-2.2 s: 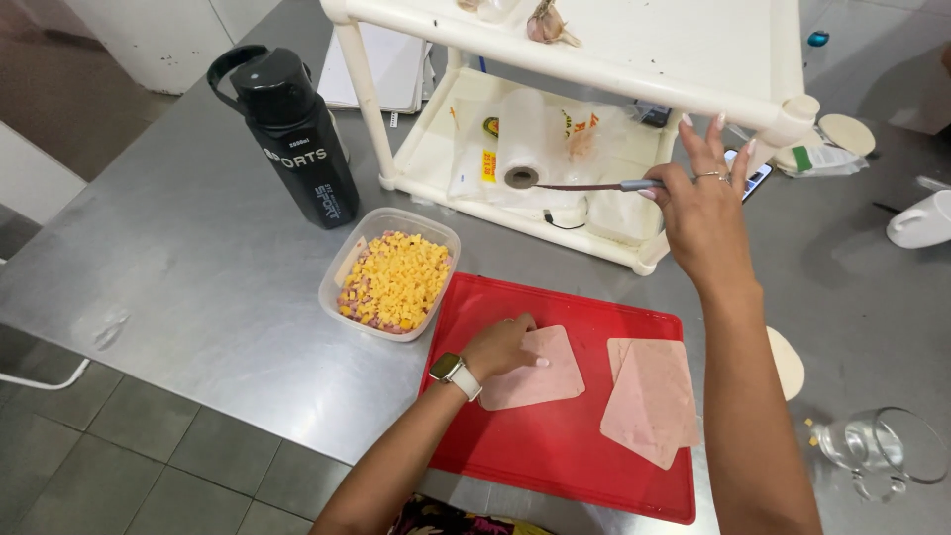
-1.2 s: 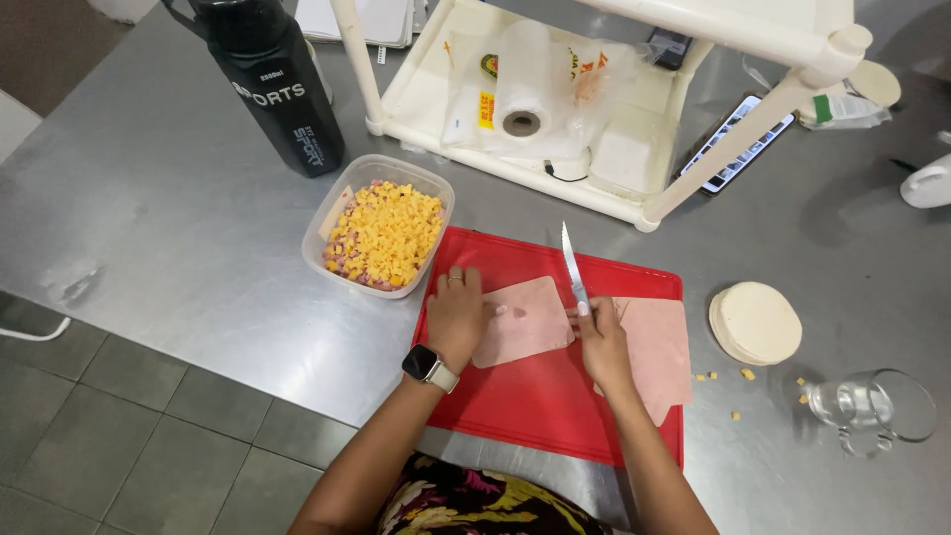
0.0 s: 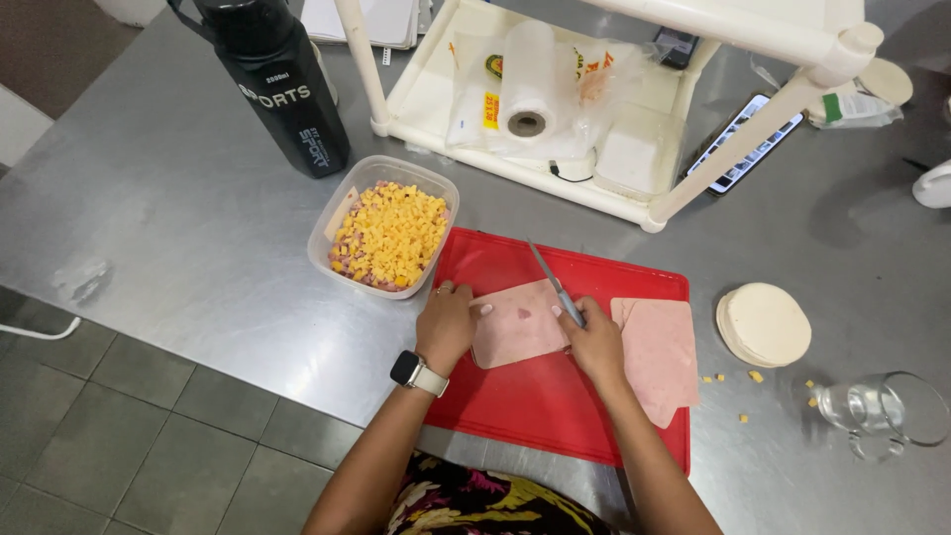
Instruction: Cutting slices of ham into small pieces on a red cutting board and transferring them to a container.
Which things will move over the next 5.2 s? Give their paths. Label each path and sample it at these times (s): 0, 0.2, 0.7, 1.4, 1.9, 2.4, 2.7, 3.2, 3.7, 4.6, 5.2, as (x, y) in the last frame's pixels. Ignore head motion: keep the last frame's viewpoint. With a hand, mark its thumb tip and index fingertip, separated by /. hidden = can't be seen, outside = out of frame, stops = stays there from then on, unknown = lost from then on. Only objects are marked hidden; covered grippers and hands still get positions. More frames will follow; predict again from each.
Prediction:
small knife with gray handle: (559, 288) (555, 290) (556, 298) (579, 296) (529, 268) (560, 296) (542, 299) (540, 297) (557, 325) (549, 300) (536, 299)
left hand: (487, 310)/(468, 305) (482, 304)/(464, 301) (478, 301)/(462, 296) (521, 327)/(489, 289) (504, 302)/(504, 285) (528, 280)/(516, 241) (531, 308)/(515, 268) (530, 309)/(531, 268) (529, 305)/(533, 269) (516, 308)/(506, 268) (515, 309)/(506, 268)
right hand: (555, 316)/(565, 321) (553, 317)/(562, 317) (551, 322)/(570, 321) (585, 324)/(583, 309) (543, 294)/(541, 276) (570, 329)/(571, 308) (558, 325)/(545, 299) (558, 337)/(544, 313) (583, 381)/(572, 347) (570, 331)/(556, 304) (551, 327)/(539, 305)

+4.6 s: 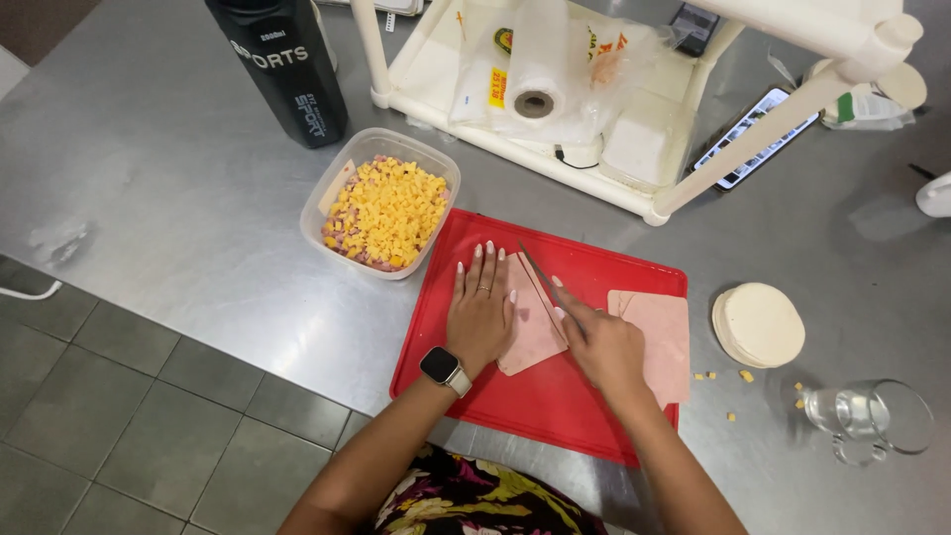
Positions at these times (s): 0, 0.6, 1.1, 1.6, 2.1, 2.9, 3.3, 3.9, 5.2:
small knife with gray handle: (547, 288) (534, 286) (548, 320) (579, 369) (569, 339) (527, 289) (541, 317) (573, 374) (516, 289)
right hand: (566, 320)/(554, 292) (547, 316)/(536, 292) (559, 359)/(549, 339) (601, 416)/(593, 384) (576, 357)/(566, 323) (540, 321)/(528, 299) (557, 357)/(549, 325) (589, 418)/(583, 384) (529, 325)/(520, 306)

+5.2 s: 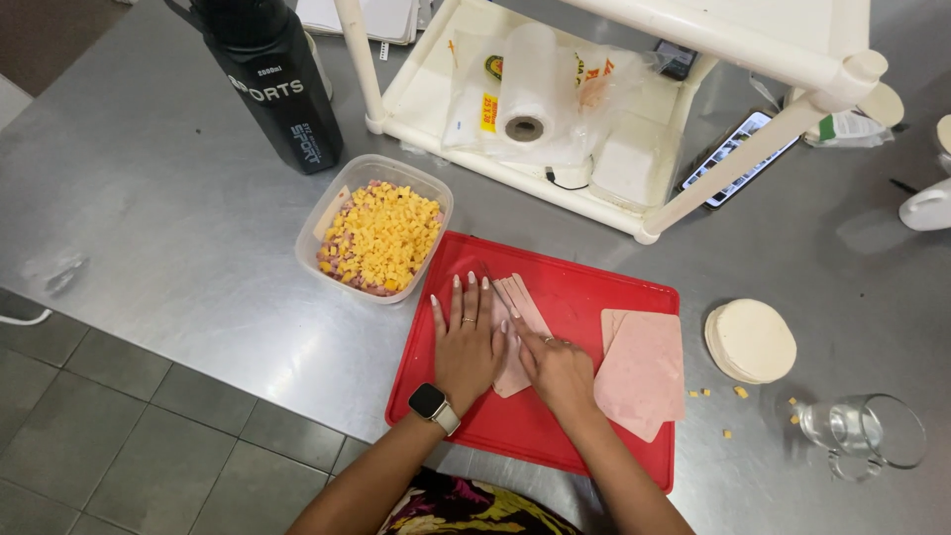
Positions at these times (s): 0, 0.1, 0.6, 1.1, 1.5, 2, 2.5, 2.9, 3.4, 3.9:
small knife with gray handle: (511, 311) (511, 310) (514, 308) (511, 306) (522, 328) (543, 365) (566, 396) (521, 320) (511, 315) (524, 343)
right hand: (525, 346)/(516, 328) (528, 346)/(519, 329) (527, 339)/(519, 323) (528, 349)/(521, 324) (537, 371)/(534, 359) (559, 405)/(552, 373) (586, 442)/(578, 405) (538, 357)/(532, 331) (523, 351)/(517, 333) (541, 384)/(533, 356)

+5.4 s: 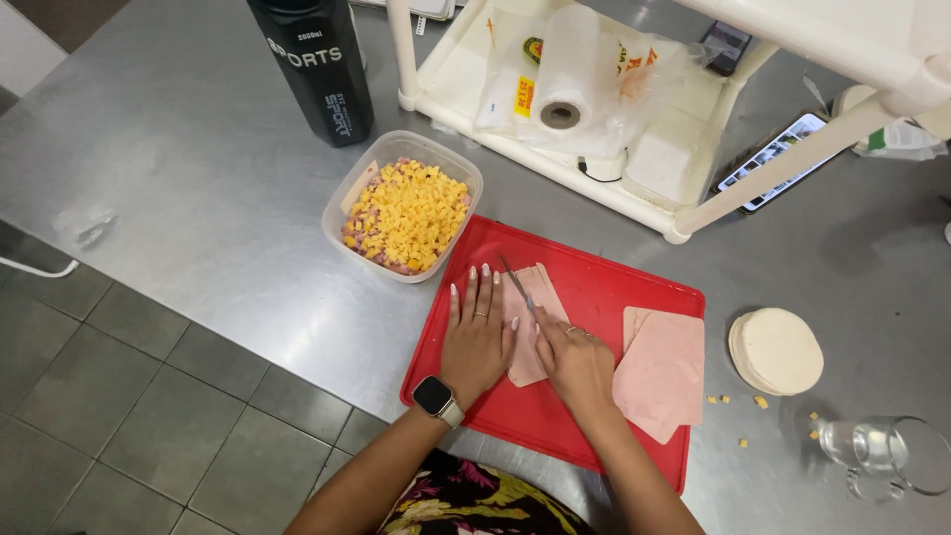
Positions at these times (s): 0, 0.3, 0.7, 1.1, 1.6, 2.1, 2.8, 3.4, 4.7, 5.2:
small knife with gray handle: (528, 299) (528, 305) (541, 342) (558, 383) (580, 405) (572, 390) (590, 383) (523, 310) (558, 401) (533, 325)
left hand: (515, 320)/(501, 277) (515, 320)/(506, 277) (514, 318)/(517, 279) (515, 318)/(515, 280) (536, 332)/(516, 279) (549, 366)/(516, 280) (542, 351)/(497, 278) (511, 325)/(495, 279) (513, 324)/(503, 279) (503, 322)/(496, 279)
right hand: (543, 332)/(535, 314) (542, 339)/(534, 321) (557, 384)/(550, 355) (571, 424)/(566, 391) (598, 448)/(591, 418) (590, 429)/(580, 403) (600, 430)/(600, 396) (536, 344)/(526, 320) (578, 452)/(571, 420) (552, 368)/(547, 342)

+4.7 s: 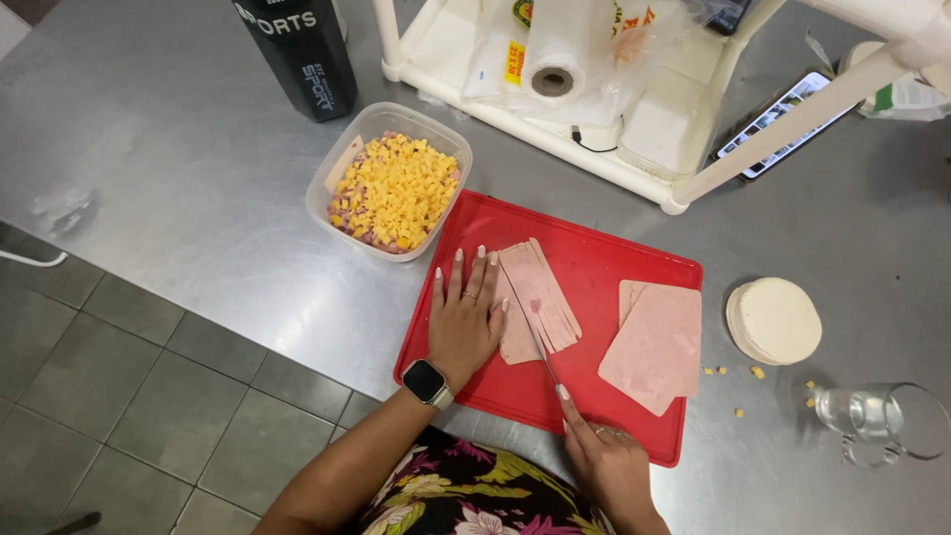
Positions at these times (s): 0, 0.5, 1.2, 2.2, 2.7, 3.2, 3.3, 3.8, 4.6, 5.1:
small knife with gray handle: (553, 377) (526, 302) (508, 292) (557, 390) (517, 302) (506, 289) (505, 290) (530, 352) (570, 349) (500, 289)
left hand: (505, 301)/(494, 255) (496, 299)/(487, 255) (496, 300)/(488, 258) (499, 299)/(487, 255) (496, 306)/(483, 262) (495, 304)/(486, 262) (496, 305)/(486, 263) (500, 304)/(482, 261) (500, 307)/(484, 260) (494, 309)/(475, 266)
right hand: (573, 426)/(566, 395) (546, 344)/(540, 319) (519, 333)/(513, 311) (579, 447)/(571, 406) (542, 341)/(531, 315) (518, 327)/(511, 309) (520, 331)/(514, 314) (546, 397)/(540, 364) (615, 404)/(591, 355) (520, 328)/(507, 299)

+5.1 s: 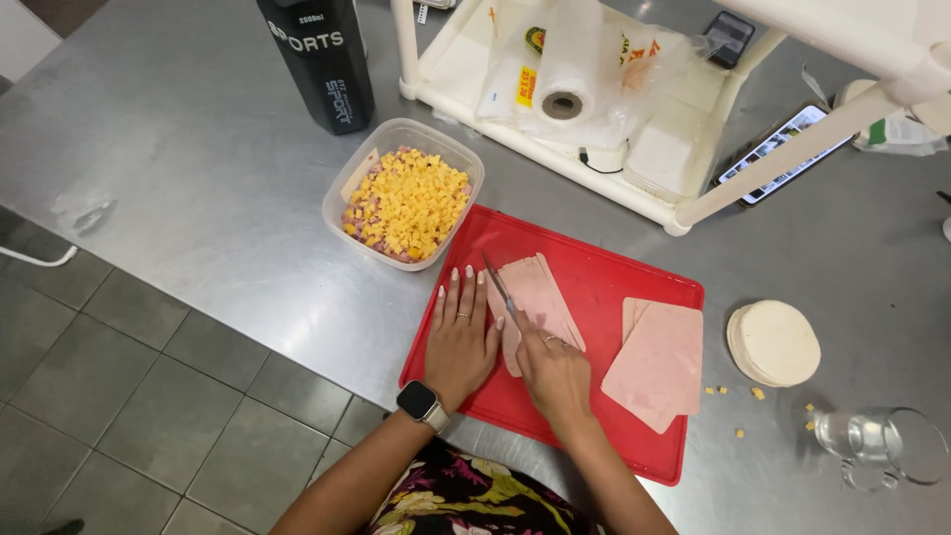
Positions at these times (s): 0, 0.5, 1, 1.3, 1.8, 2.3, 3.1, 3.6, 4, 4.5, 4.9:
small knife with gray handle: (508, 300) (504, 303) (524, 347) (540, 383) (579, 394) (503, 308) (516, 357) (531, 386) (548, 414) (607, 368) (627, 368)
left hand: (501, 319)/(484, 278) (499, 319)/(486, 276) (497, 317)/(485, 275) (498, 319)/(485, 275) (505, 343)/(485, 290) (493, 334)/(489, 297) (501, 335)/(487, 294) (504, 335)/(489, 292) (504, 335)/(490, 295) (498, 331)/(571, 305) (508, 329)/(569, 306)
right hand: (527, 339)/(515, 310) (517, 350)/(511, 326) (539, 391)/(535, 355) (563, 431)/(552, 398) (618, 448)/(603, 406) (523, 352)/(516, 328) (529, 403)/(527, 368) (554, 438)/(544, 403) (574, 470)/(565, 429) (623, 426)/(616, 399) (637, 422)/(629, 398)

